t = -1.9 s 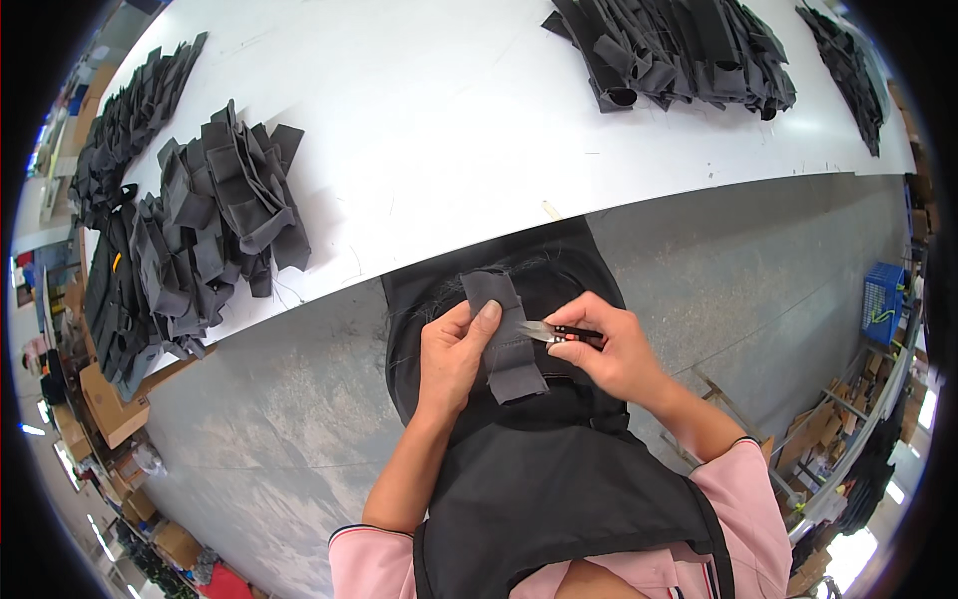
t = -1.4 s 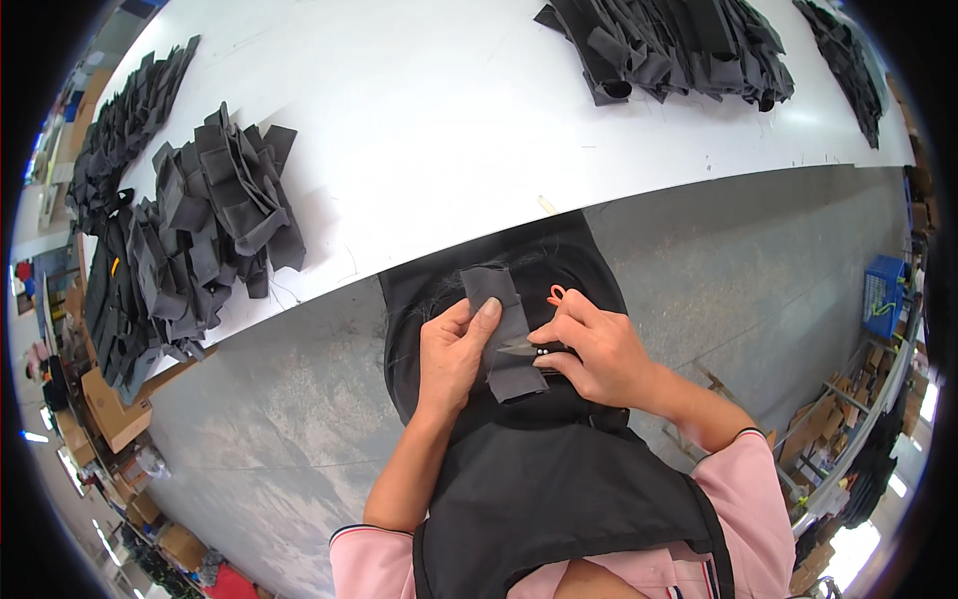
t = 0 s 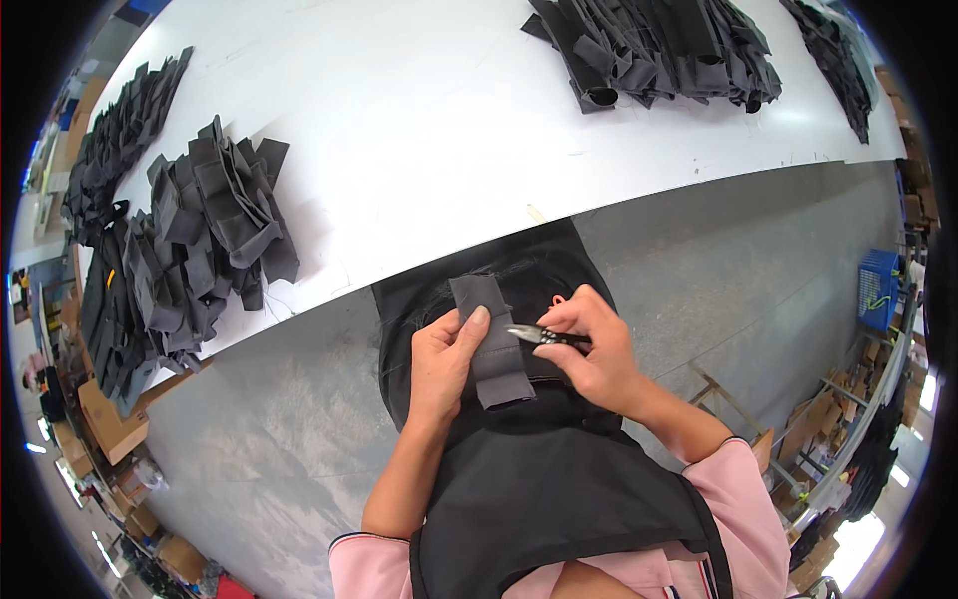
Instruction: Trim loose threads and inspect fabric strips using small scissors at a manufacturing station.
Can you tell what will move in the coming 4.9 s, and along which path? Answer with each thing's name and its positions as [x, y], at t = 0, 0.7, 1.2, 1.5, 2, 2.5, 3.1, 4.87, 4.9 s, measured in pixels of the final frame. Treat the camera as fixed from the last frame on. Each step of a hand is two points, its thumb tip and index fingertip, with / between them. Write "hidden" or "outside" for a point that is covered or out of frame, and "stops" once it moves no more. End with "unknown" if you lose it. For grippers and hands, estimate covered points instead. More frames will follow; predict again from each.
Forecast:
small black thread snips with orange cord: [546, 335] [577, 303] [600, 97] [563, 37] [558, 96] [539, 173] [506, 200] [499, 315] [499, 317]
dark gray fabric strip: [491, 340] [472, 293] hidden hidden hidden hidden hidden hidden hidden
dark gray fabric strip: hidden hidden hidden hidden [499, 60] [468, 164] [468, 243] [448, 356] [448, 358]
dark gray fabric strip: hidden hidden hidden hidden [507, 84] [521, 100] stops
left hand: [483, 310]/[497, 312] [453, 266]/[479, 279] [159, 252]/[159, 254] [183, 269]/[173, 257] [437, 129]/[449, 108] [472, 199]/[465, 161] [461, 269]/[452, 237] [433, 265]/[459, 316] [434, 266]/[460, 318]
right hand: [537, 355]/[543, 326] [547, 333]/[541, 315] [592, 96]/[595, 91] [578, 38]/[579, 33] [527, 98]/[532, 95] [487, 199]/[503, 155] [499, 230]/[474, 201] [517, 312]/[498, 298] [518, 312]/[499, 300]

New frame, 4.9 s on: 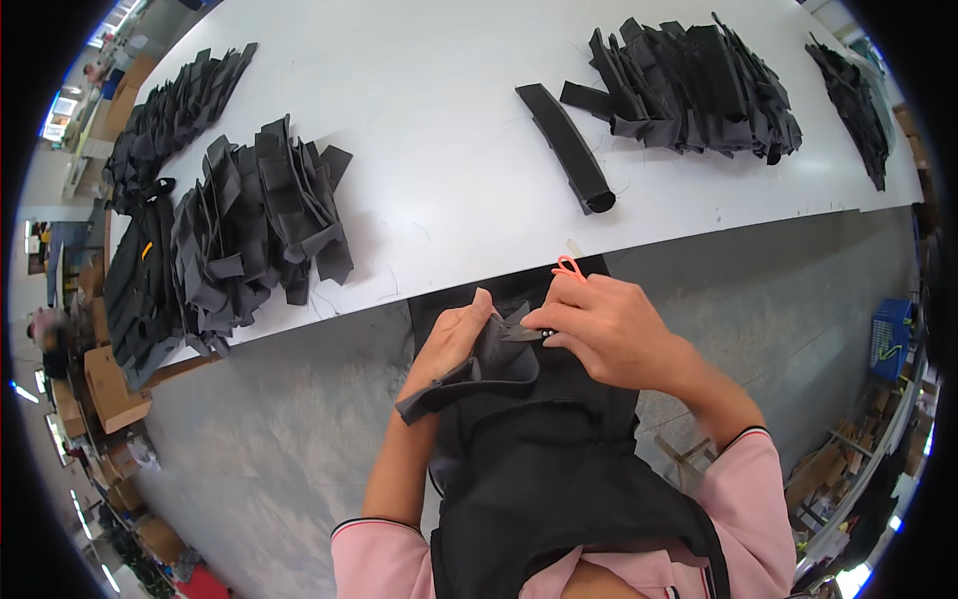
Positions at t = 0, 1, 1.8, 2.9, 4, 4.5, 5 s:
small black thread snips with orange cord: [540, 334] hidden hidden [558, 358] [537, 314] [535, 333] [528, 328]
dark gray fabric strip: [486, 370] [485, 384] [492, 386] [497, 389] [505, 288] [486, 292] [491, 290]
left hand: [485, 285]/[500, 335] [510, 306]/[505, 358] [517, 316]/[512, 363] [513, 322]/[509, 361] [513, 344]/[488, 295] [501, 333]/[466, 291] [507, 330]/[472, 288]
right hand: [556, 332]/[543, 319] [550, 366]/[549, 361] [558, 362]/[535, 358] [564, 373]/[545, 358] [536, 309]/[526, 294] [546, 350]/[539, 321] [557, 349]/[542, 325]

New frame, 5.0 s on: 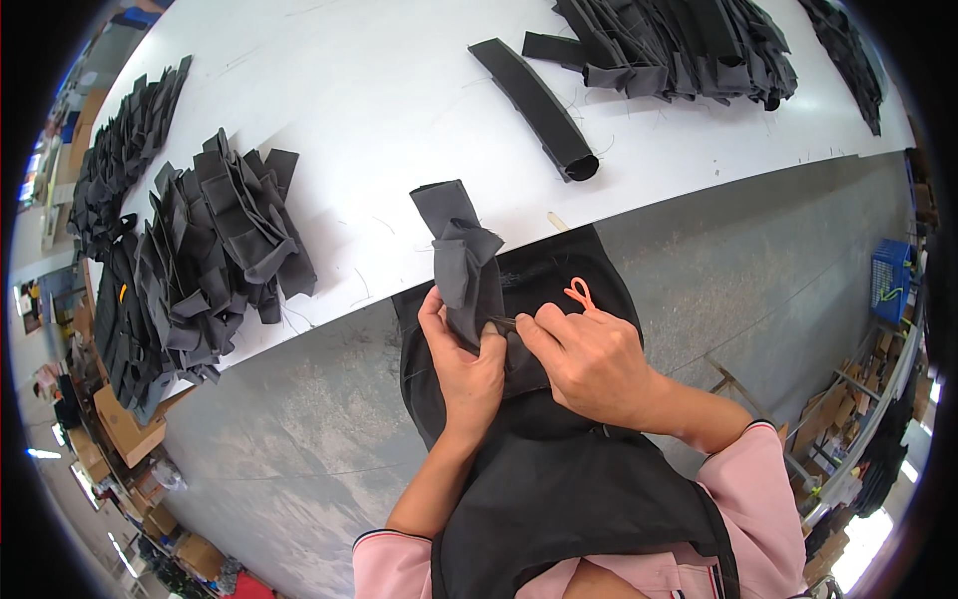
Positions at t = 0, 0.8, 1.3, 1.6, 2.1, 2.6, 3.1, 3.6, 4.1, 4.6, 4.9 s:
small black thread snips with orange cord: [513, 323] [531, 295] [516, 354] [509, 369] [516, 365] [498, 331] [547, 326] [548, 335] [509, 354] [493, 368] [516, 362]
dark gray fabric strip: [469, 282] [452, 273] [446, 273] [447, 281] [447, 282] [448, 278] [450, 281] [459, 290] [455, 306] stops
left hand: [491, 324]/[447, 282] [445, 292]/[461, 275] [402, 287]/[460, 257] [402, 287]/[455, 264] [410, 291]/[456, 270] [427, 300]/[463, 276] [422, 294]/[460, 273] [431, 302]/[468, 289] [460, 307]/[463, 326] [470, 316]/[473, 337] [455, 306]/[488, 319]
right hand: [548, 343]/[528, 319] [530, 310]/[529, 279] [516, 363]/[513, 339] [517, 372]/[510, 355] [523, 367]/[514, 352] [508, 334]/[501, 320] [548, 334]/[554, 312] [547, 334]/[550, 319] [509, 363]/[507, 342] [497, 372]/[491, 356] [504, 378]/[505, 348]

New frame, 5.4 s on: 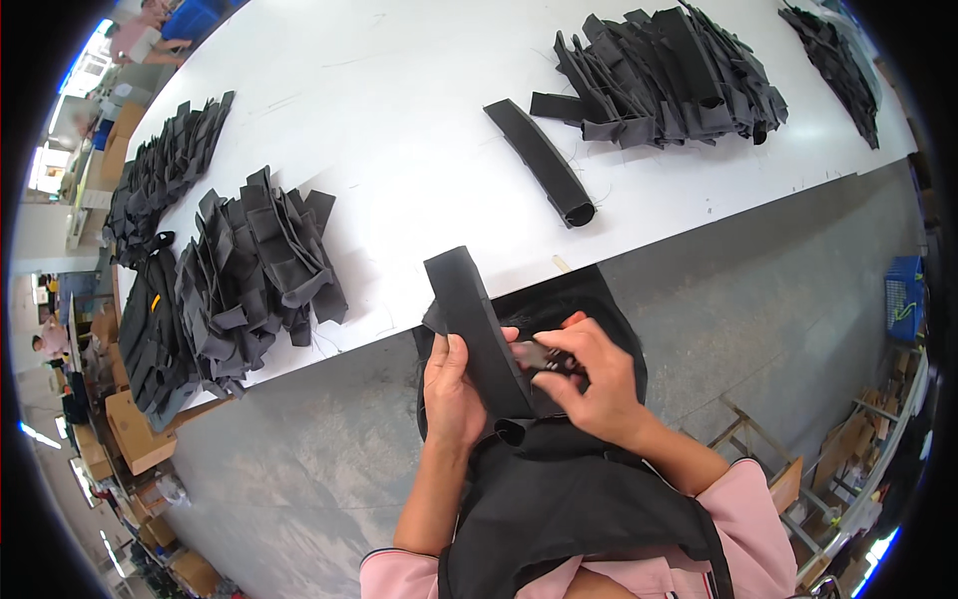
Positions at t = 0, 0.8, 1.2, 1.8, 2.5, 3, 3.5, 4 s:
small black thread snips with orange cord: [548, 359] [551, 324] [525, 333] [534, 331] [540, 286] [554, 289] [566, 291] [567, 290]
dark gray fabric strip: [477, 338] [492, 349] [502, 359] [506, 358] [515, 360] [510, 355] [491, 321] [492, 323]
left hand: [452, 334]/[481, 314] [465, 341]/[491, 326] [483, 345]/[506, 328] [486, 345]/[511, 329] [495, 348]/[520, 333] [484, 319]/[509, 285] [515, 333]/[492, 293] [515, 338]/[492, 319]
right hand: [540, 373]/[548, 339] [556, 331]/[551, 310] [537, 340]/[529, 319] [545, 335]/[540, 317] [525, 302]/[524, 287] [551, 299]/[552, 274] [563, 303]/[567, 282] [557, 301]/[565, 279]

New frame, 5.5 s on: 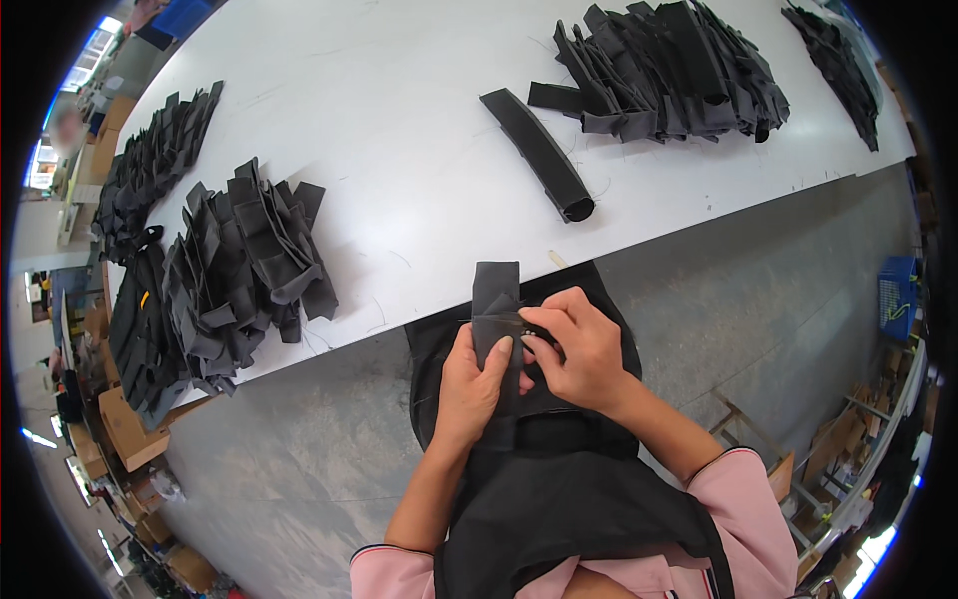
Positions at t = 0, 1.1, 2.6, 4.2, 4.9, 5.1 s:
small black thread snips with orange cord: [528, 328] [536, 330] [526, 352] [524, 349] stops
dark gray fabric strip: [497, 347] [502, 347] [481, 331] stops
left hand: [507, 336]/[507, 332] [514, 344]/[510, 333] [481, 340]/[479, 306] [476, 340]/[477, 308] [474, 341]/[477, 312] [474, 339]/[482, 316]
right hand: [534, 333]/[532, 315] [539, 336]/[538, 312] [530, 364]/[530, 340] [527, 360]/[530, 341] [529, 355]/[526, 337] [524, 351]/[527, 336]

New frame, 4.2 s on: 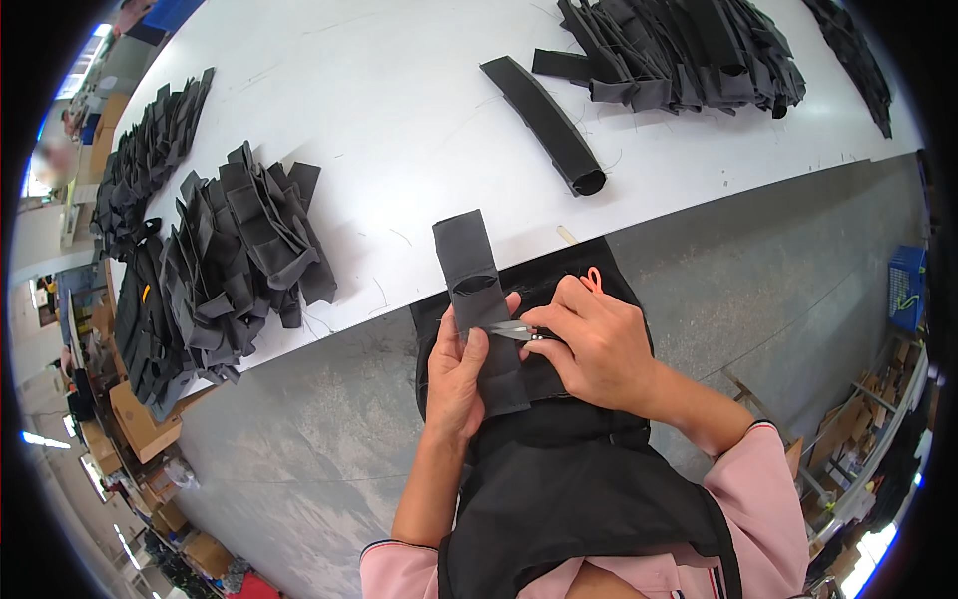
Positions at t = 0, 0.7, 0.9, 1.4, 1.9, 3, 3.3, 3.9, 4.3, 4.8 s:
small black thread snips with orange cord: [531, 332] [533, 327] [530, 327] [523, 328] [519, 345] [550, 305] [559, 303] [567, 296] [542, 304] [525, 312]
dark gray fabric strip: [481, 311] [479, 311] [483, 311] [508, 333] [508, 343] [498, 333] [500, 334] [502, 331] [505, 333] [511, 332]
left hand: [481, 323]/[482, 288] [478, 324]/[482, 291] [479, 321]/[487, 296] [505, 337]/[514, 332] [512, 354]/[520, 342] [501, 347]/[501, 315] [504, 344]/[498, 304] [507, 345]/[502, 307] stops
right hand: [535, 344]/[538, 324] [537, 339]/[534, 319] [532, 333]/[535, 318] [529, 336]/[526, 318] [532, 349]/[523, 330] [556, 315]/[556, 294] [562, 313]/[563, 288] [559, 313]/[560, 291] [547, 310]/[542, 288] [547, 321]/[527, 293]

